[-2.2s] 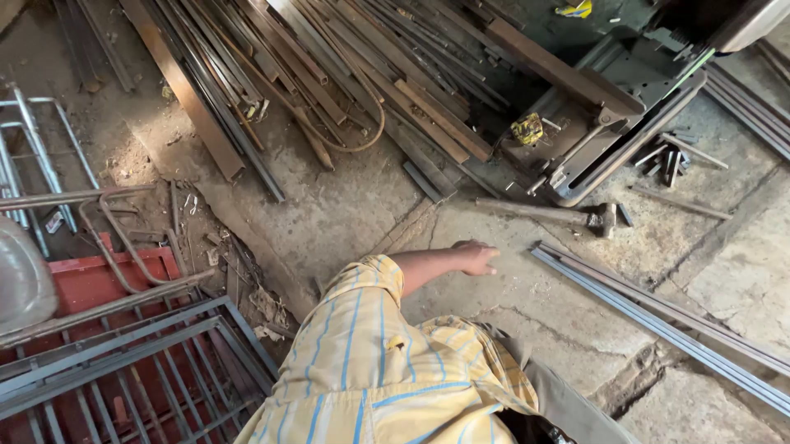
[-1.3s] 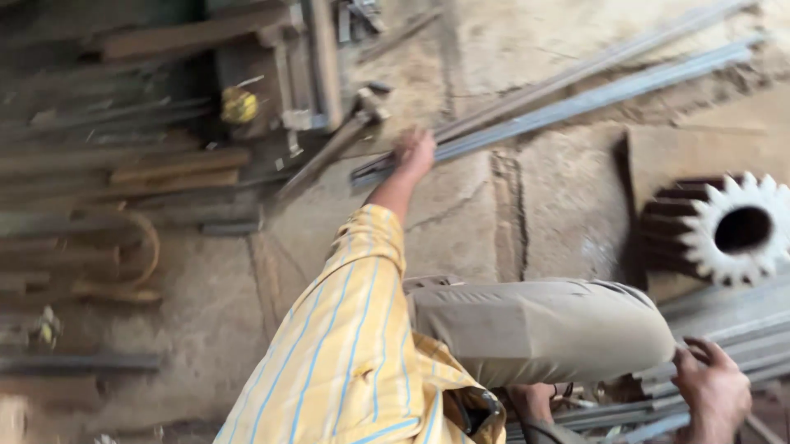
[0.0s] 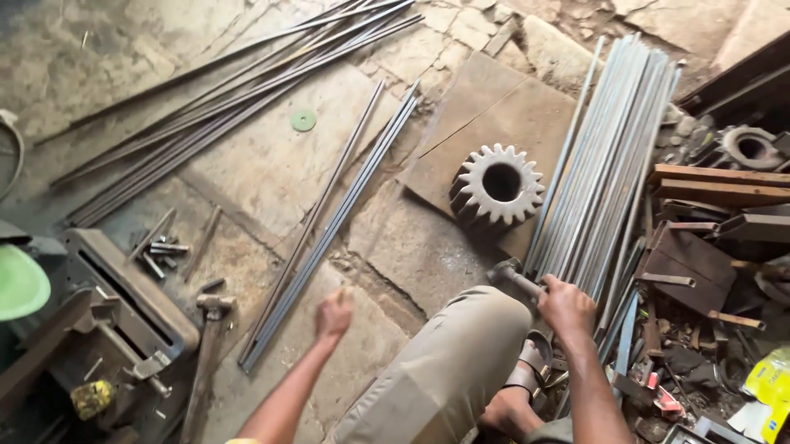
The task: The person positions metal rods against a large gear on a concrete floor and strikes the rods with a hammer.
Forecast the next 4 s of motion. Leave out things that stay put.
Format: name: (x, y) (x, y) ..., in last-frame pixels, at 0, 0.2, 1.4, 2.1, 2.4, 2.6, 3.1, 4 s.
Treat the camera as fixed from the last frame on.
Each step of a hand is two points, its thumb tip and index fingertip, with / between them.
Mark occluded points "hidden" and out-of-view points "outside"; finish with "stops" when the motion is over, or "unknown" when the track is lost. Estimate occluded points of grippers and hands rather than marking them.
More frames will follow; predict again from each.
thin square metal rod: (459, 167) (521, 158) (626, 143) (505, 151) (495, 148) (479, 150) (457, 149) (449, 165)
hammer with metal handle: (525, 285) (528, 286) (547, 308) (507, 289) (550, 267) (585, 224) (522, 175) (494, 242)
left hand: (349, 289)/(347, 292) (423, 258)/(426, 259) (618, 165)/(644, 183) (460, 215)/(453, 225) (412, 226)/(404, 232) (441, 200)/(431, 205) (417, 212)/(414, 216) (366, 259)/(363, 262)
right hand: (541, 292)/(544, 285) (544, 290)/(546, 280) (554, 318)/(555, 307) (496, 343)/(493, 343) (544, 307)/(526, 322) (567, 279)/(548, 288) (522, 212)/(523, 214) (501, 279)/(499, 293)

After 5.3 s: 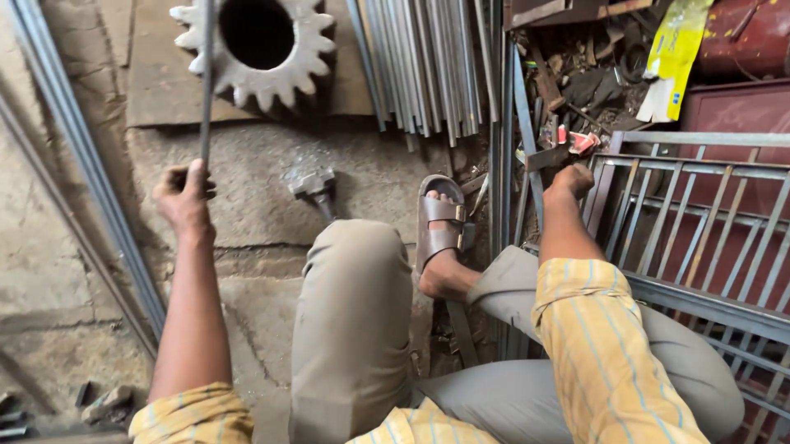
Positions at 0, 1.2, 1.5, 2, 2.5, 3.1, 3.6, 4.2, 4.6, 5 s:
thin square metal rod: (207, 80) (261, 165) (243, 178) (247, 180) (253, 187) (247, 189) (247, 184) (248, 189) (250, 173) (236, 176)
flat metal bending tool with two prongs: (547, 158) (371, 95) (238, 134) (227, 119) (239, 153) (230, 159) (217, 145) (221, 149) (262, 116) (532, 123)
left hand: (199, 164)/(198, 170) (254, 213)/(246, 218) (237, 230)/(231, 232) (245, 225)/(242, 227) (250, 223)/(247, 231) (246, 224)/(246, 228) (238, 230)/(247, 230) (234, 226)/(245, 234) (242, 223)/(244, 229) (244, 223)/(233, 235)
right hand: (574, 159)/(571, 155) (381, 102)/(396, 84) (247, 136)/(263, 129) (237, 130)/(256, 115) (245, 144)/(262, 137) (245, 146)/(261, 141) (234, 143)/(248, 143) (237, 142)/(252, 140) (279, 116)/(300, 117) (519, 126)/(522, 114)

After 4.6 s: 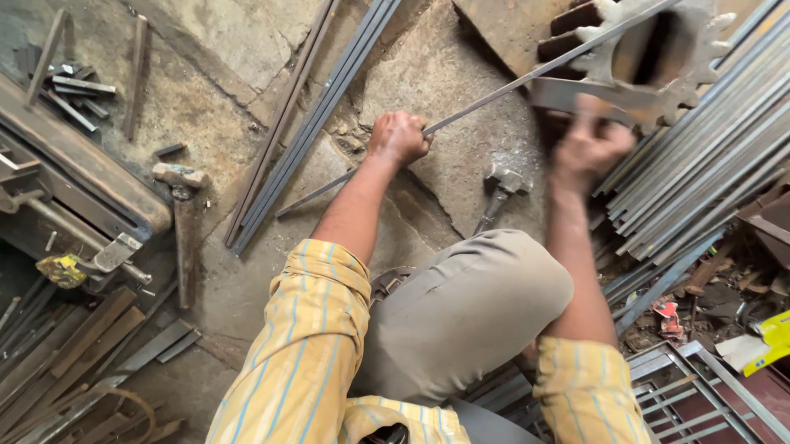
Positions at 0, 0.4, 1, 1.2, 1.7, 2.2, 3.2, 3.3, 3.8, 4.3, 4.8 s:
thin square metal rod: (481, 102) (485, 103) (553, 118) (632, 146) outside outside (677, 23) (688, 27) outside outside outside
hammer with metal handle: (497, 201) (497, 201) (497, 201) (497, 201) (497, 201) (497, 201) (670, 95) (692, 101) (699, 210) outside outside
flat metal bending tool with two prongs: (595, 100) (734, 316) (667, 354) stops
left hand: (428, 134)/(418, 136) (446, 147)/(417, 140) (447, 200)/(442, 203) (563, 210)/(565, 208) outside outside (510, 161)/(500, 176) (511, 165)/(501, 180) outside outside outside
right hand: (590, 105)/(600, 124) (718, 310)/(733, 307) (523, 289)/(522, 278) (497, 296)/(493, 287) (511, 300)/(502, 295) (532, 299)/(518, 295) (662, 194)/(660, 190) (658, 208)/(643, 206) (653, 299)/(616, 304) outside outside

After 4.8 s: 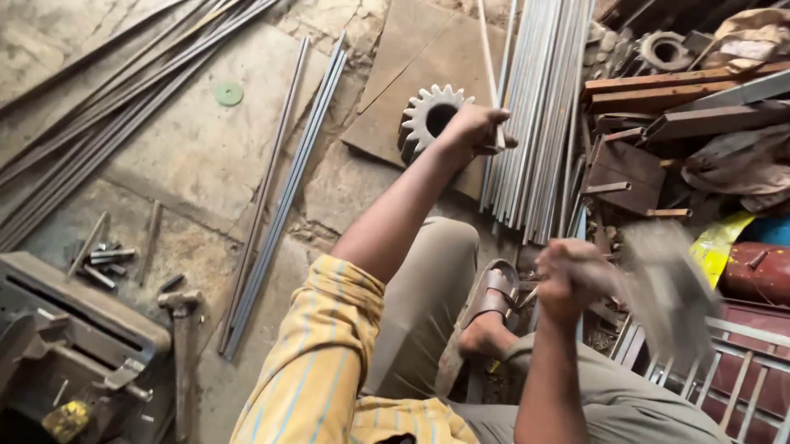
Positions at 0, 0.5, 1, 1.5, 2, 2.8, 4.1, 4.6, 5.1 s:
thin square metal rod: (489, 64) (487, 80) (487, 75) (434, 108) (489, 71) (453, 99) (408, 131) (483, 83) (490, 83)
hammer with metal handle: (630, 286) (562, 221) (525, 222) (482, 276) (458, 349) hidden (459, 177) (457, 156) (456, 170)
left hand: (504, 111)/(512, 118) (498, 126)/(500, 133) (498, 129)/(498, 138) (418, 205)/(418, 212) (497, 106)/(533, 102) (451, 124)/(469, 137) (381, 225)/(377, 239) (496, 131)/(533, 123) (501, 117)/(519, 144)
right hand: (556, 242)/(550, 264) (521, 229)/(522, 246) (508, 232)/(514, 249) (470, 276)/(471, 281) (448, 287)/(448, 291) (444, 288)/(443, 291) (461, 197)/(467, 212) (476, 224)/(473, 213) (488, 241)/(473, 229)

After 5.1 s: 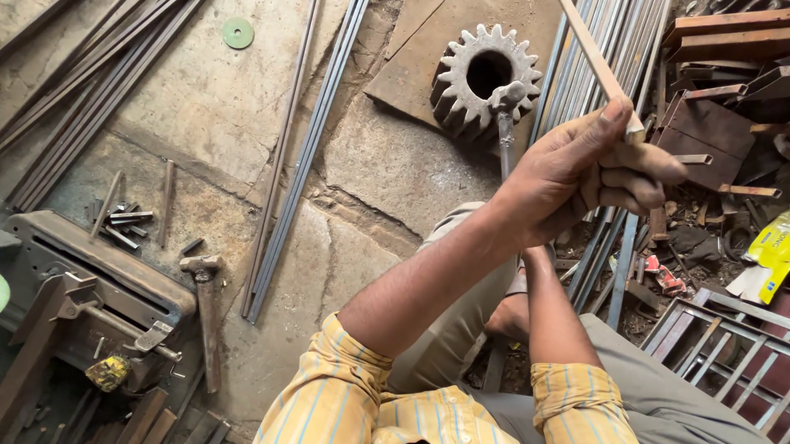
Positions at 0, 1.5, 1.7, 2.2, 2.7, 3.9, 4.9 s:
thin square metal rod: (596, 59) (449, 124) (488, 82) (588, 77) (602, 82) (522, 34) (545, 50)
hammer with metal handle: (506, 138) (512, 139) (506, 158) (511, 148) (514, 151) (464, 188) hidden
left hand: (605, 109)/(624, 146) (399, 215)/(400, 228) (463, 171)/(478, 173) (614, 150)/(650, 179) (633, 143)/(646, 198) (461, 117)/(455, 115) (398, 154)/(396, 152)
right hand: (533, 219)/(518, 205) (515, 182)/(507, 209) (510, 202)/(501, 226) (543, 222)/(524, 225) (539, 210)/(552, 215) (466, 270)/(471, 268) (488, 263)/(488, 283)

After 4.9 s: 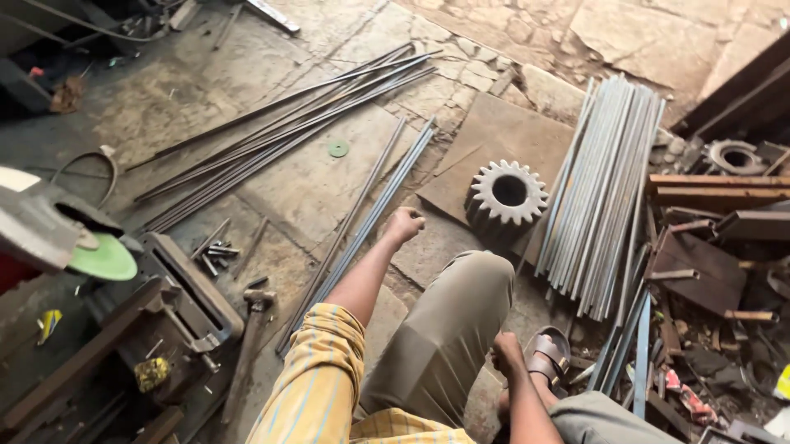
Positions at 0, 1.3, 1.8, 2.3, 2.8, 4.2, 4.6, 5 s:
thin square metal rod: (346, 228) (326, 218) (336, 217) (464, 184) (546, 150) (557, 152) (471, 183) (473, 187)
hammer with metal handle: hidden (462, 258) (462, 258) (462, 258) (462, 258) (462, 258) (490, 253) (546, 173)
left hand: (424, 220)/(422, 221) (308, 252)/(296, 244) (326, 249)/(322, 251) (450, 215)/(451, 207) (538, 179)/(563, 181) (544, 150)/(569, 164) (438, 234)/(431, 248) (405, 254)/(406, 268)
right hand: (490, 322)/(489, 342) (477, 332)/(475, 353) (482, 329)/(482, 352) (478, 341)/(480, 366) (475, 335)/(477, 360) (474, 336)/(477, 362) (483, 328)/(484, 355) (532, 227)/(524, 242)

